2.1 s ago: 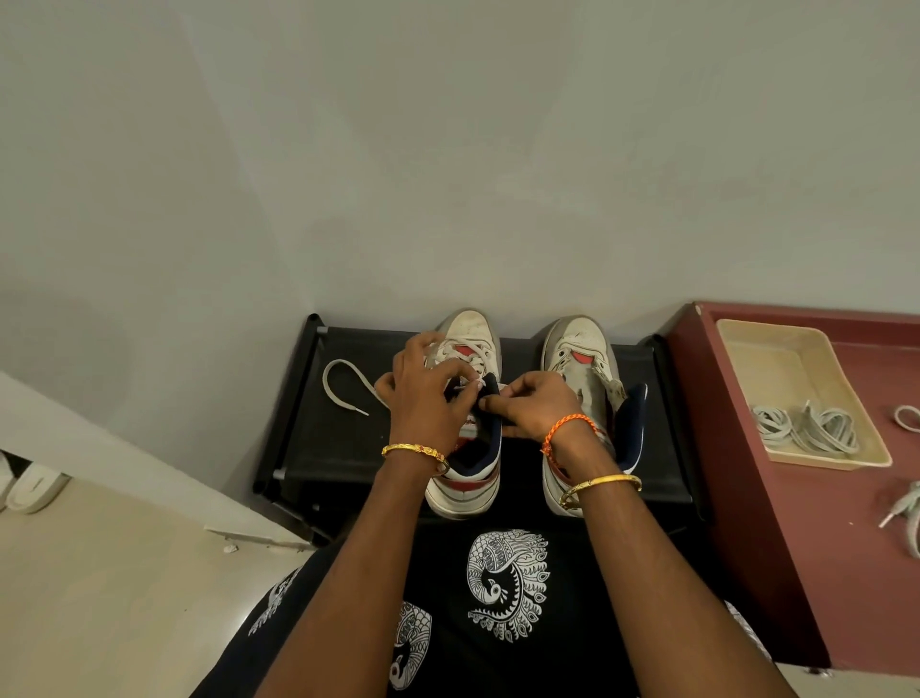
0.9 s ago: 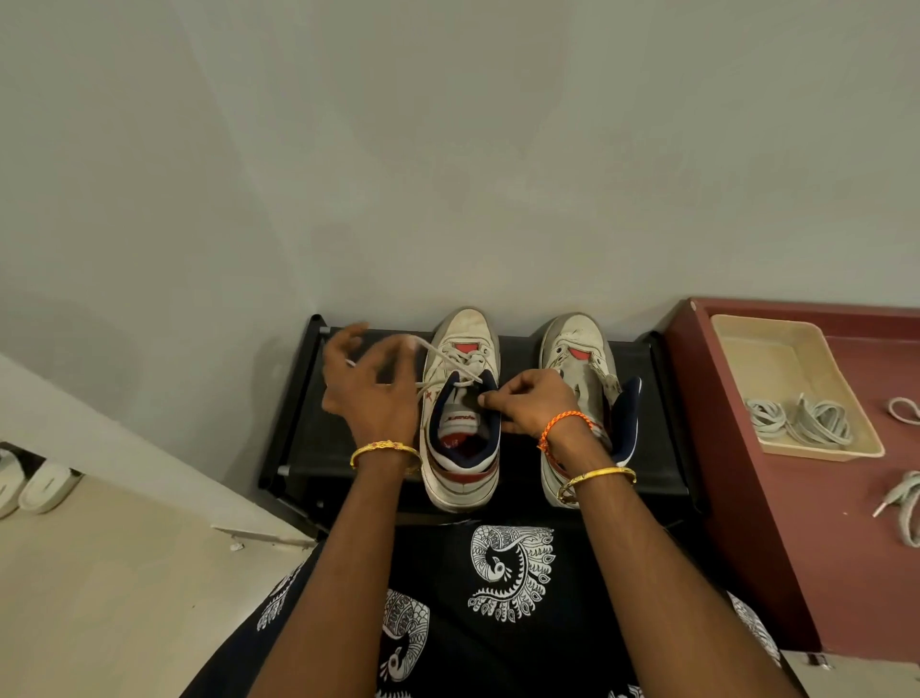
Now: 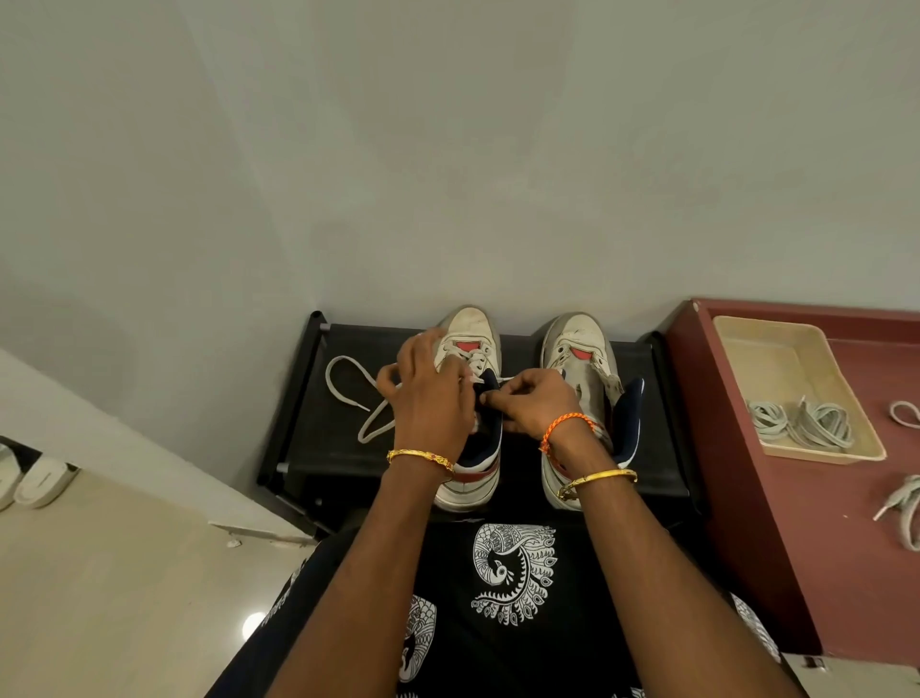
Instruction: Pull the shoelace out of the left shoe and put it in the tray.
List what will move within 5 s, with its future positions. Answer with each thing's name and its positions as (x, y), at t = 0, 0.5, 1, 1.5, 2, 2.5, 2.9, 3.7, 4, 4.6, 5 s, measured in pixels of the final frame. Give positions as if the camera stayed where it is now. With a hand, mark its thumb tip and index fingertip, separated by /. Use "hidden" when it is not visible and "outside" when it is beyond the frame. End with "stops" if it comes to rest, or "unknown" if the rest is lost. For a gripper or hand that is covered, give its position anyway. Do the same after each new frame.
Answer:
white shoelace: (469, 366) (434, 378) (458, 361) (454, 366) (461, 364) (461, 370) (463, 366) (458, 362) (472, 367) (474, 362) (481, 361)
left hand: (464, 376)/(463, 371) (415, 384)/(380, 355) (449, 393)/(443, 381) (448, 393)/(440, 376) (446, 388)/(438, 373) (449, 389)/(440, 374) (446, 386)/(438, 377) (447, 385)/(440, 377) (447, 385)/(439, 379) (465, 375)/(463, 350) (481, 364)/(475, 356)
right hand: (480, 397)/(498, 400) (482, 389)/(478, 360) (468, 379)/(472, 375) (482, 361)/(461, 375) (480, 348)/(476, 360) (466, 364)/(472, 368) (482, 332)/(477, 347) (462, 369)/(459, 374) (512, 266)/(508, 294) (476, 383)/(491, 373) (500, 378)/(502, 378)

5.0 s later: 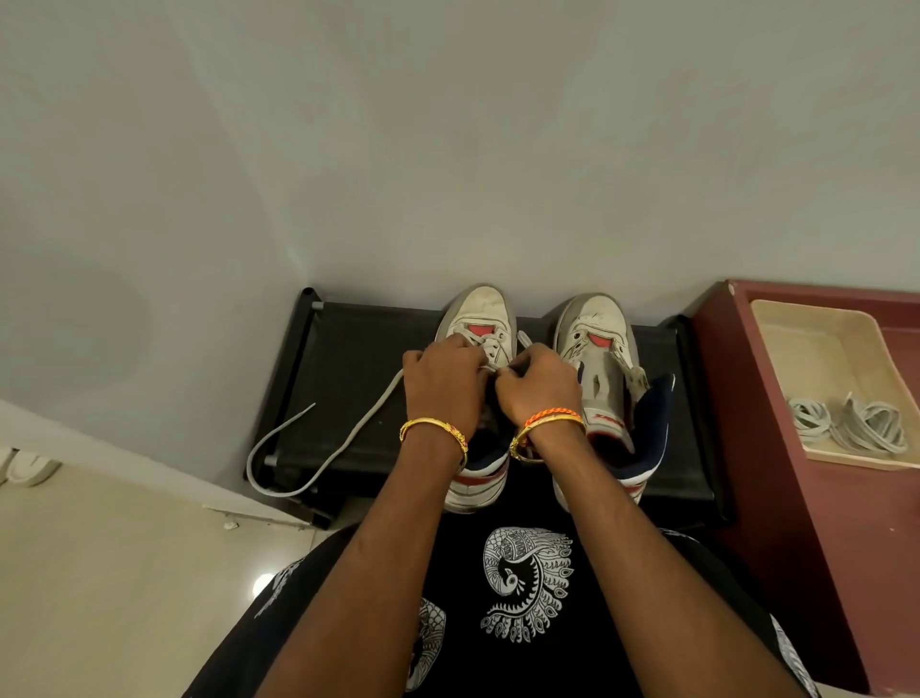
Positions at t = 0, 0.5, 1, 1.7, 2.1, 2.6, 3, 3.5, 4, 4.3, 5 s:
white shoelace: (489, 348) (467, 352) (493, 352) (491, 349) (485, 351) (479, 361) (488, 353) (454, 357) (461, 344) stops
left hand: (489, 352)/(482, 343) (436, 337)/(440, 328) (489, 359)/(487, 354) (489, 372)/(488, 359) (462, 316)/(460, 311) (491, 368)/(489, 351) (485, 365)/(478, 359) (442, 374)/(368, 337) (430, 327)/(405, 325) (464, 363)/(437, 359) (456, 366)/(452, 374)
right hand: (511, 369)/(512, 368) (508, 367)/(512, 366) (497, 376)/(506, 384) (499, 383)/(508, 396) (497, 382)/(508, 393) (497, 379)/(506, 390) (500, 381)/(511, 392) (485, 367)/(478, 334) (474, 358)/(475, 354) (473, 359)/(471, 352) (479, 347)/(469, 366)

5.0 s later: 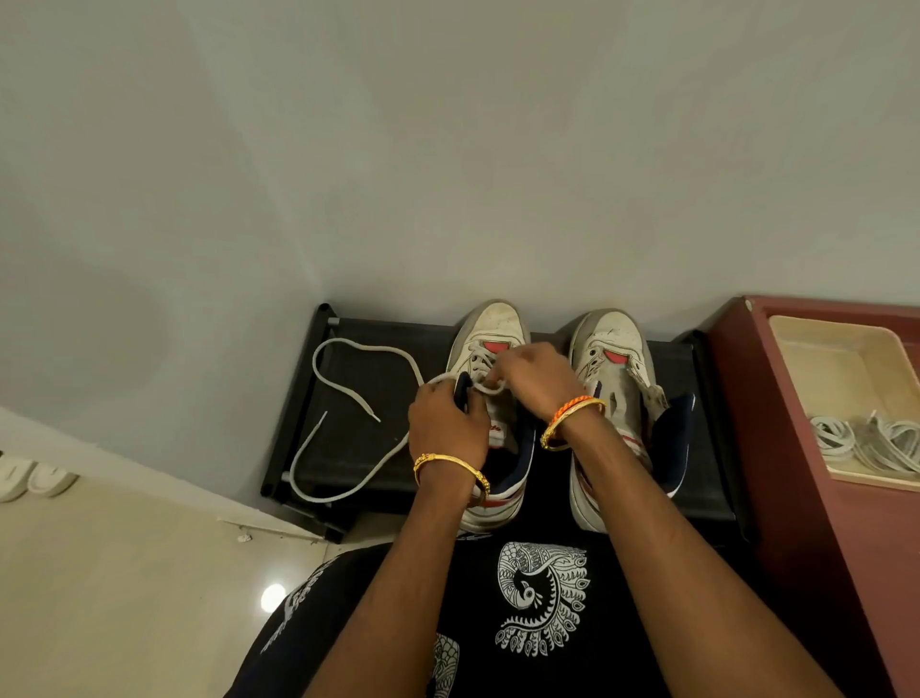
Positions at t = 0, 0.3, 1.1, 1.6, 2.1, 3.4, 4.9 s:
white shoelace: (477, 367) (474, 368) (488, 368) (473, 367) (470, 366) (505, 356) (480, 360)
left hand: (470, 385)/(467, 392) (464, 389)/(462, 388) (460, 392)/(462, 387) (460, 390)/(460, 386) (460, 390)/(458, 385) (498, 376)/(496, 358) (444, 329)/(439, 331)
right hand: (494, 366)/(484, 384) (477, 384)/(475, 400) (518, 336)/(526, 326) (486, 359)/(485, 357) (486, 368)/(487, 365) (513, 377)/(518, 374) (519, 380)/(524, 381)

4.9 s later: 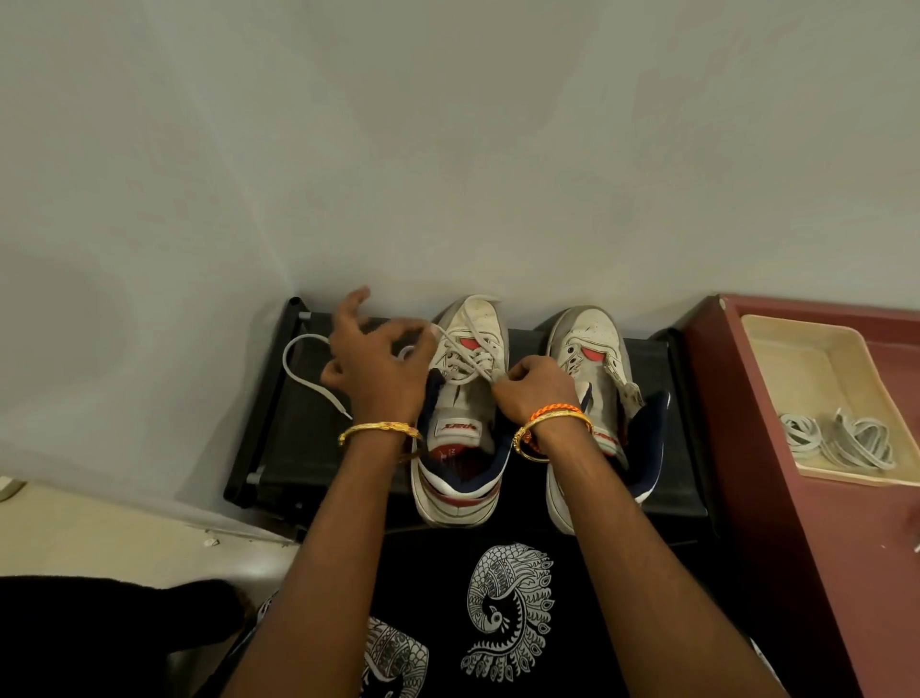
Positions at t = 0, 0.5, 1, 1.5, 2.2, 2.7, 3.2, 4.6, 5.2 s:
white shoelace: (457, 357) (477, 360) (478, 360) (445, 362) (479, 362) (448, 362) (450, 361) (467, 366) (461, 358)
left hand: (419, 324)/(414, 327) (468, 357)/(465, 345) (475, 356)/(474, 352) (395, 306)/(388, 297) (440, 340)/(442, 337) (455, 391)/(430, 373) (435, 374)/(432, 384) stops
right hand: (497, 378)/(503, 378) (497, 376)/(503, 381) (494, 378)/(500, 382) (495, 378)/(501, 385) (494, 378)/(501, 383) (470, 377)/(465, 355) (501, 339)/(505, 341) (557, 299)/(550, 301) (491, 334)/(488, 338)

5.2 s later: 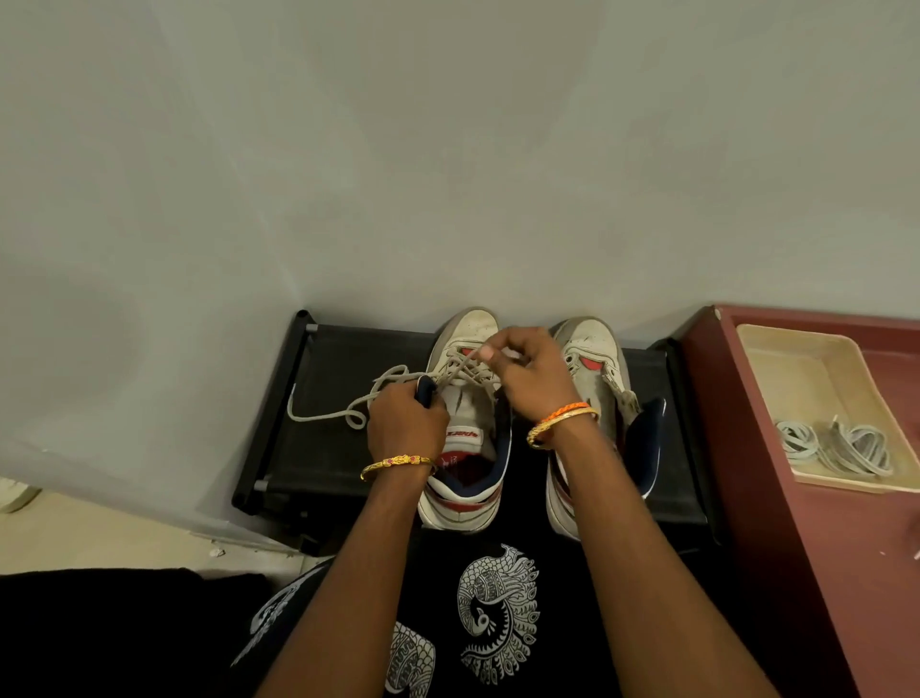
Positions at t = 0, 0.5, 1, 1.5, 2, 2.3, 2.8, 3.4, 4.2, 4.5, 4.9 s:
white shoelace: (460, 368) (446, 370) (463, 375) (492, 367) (483, 370) (482, 368) (490, 372) (470, 369) (492, 371) (472, 366) (431, 372)
left hand: (436, 386)/(436, 398) (442, 392)/(447, 407) (438, 390)/(435, 397) (481, 387)/(480, 368) (483, 390)/(479, 367) (471, 368)/(464, 365) (482, 369)/(481, 348) (427, 347)/(424, 348) (486, 370)/(483, 360) (448, 349)/(453, 348) (344, 315)/(344, 310)
right hand: (490, 344)/(486, 349) (463, 364)/(467, 354) (492, 354)/(493, 375) (517, 351)/(520, 312) (494, 381)/(502, 385) (495, 380)/(506, 390) (497, 379)/(504, 390) (505, 382)/(505, 393) stops

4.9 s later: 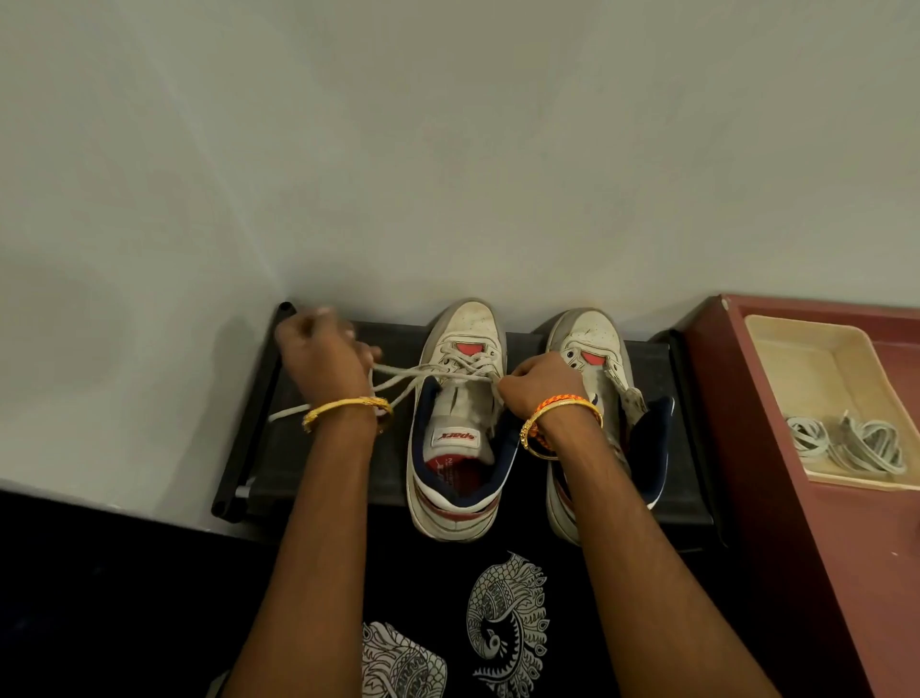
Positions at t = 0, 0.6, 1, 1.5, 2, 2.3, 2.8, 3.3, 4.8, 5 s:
white shoelace: (425, 371) (389, 403) (418, 376) (441, 370) (435, 370) (443, 363) (432, 367) (435, 366) (453, 371) (433, 368)
left hand: (331, 310)/(330, 305) (479, 369)/(480, 359) (293, 332)/(294, 319) (459, 395)/(447, 387) (431, 391)/(431, 375) (421, 385)/(420, 376) (424, 383)/(429, 378) (426, 389)/(427, 382) (425, 388)/(421, 380) (428, 391)/(428, 387)
right hand: (504, 378)/(503, 386) (500, 378)/(503, 388) (506, 379)/(507, 389) (462, 384)/(465, 363) (457, 376)/(456, 375) (498, 351)/(493, 350) (469, 345)/(466, 337) (470, 337)/(470, 338) (512, 291)/(512, 295) (453, 362)/(458, 361)

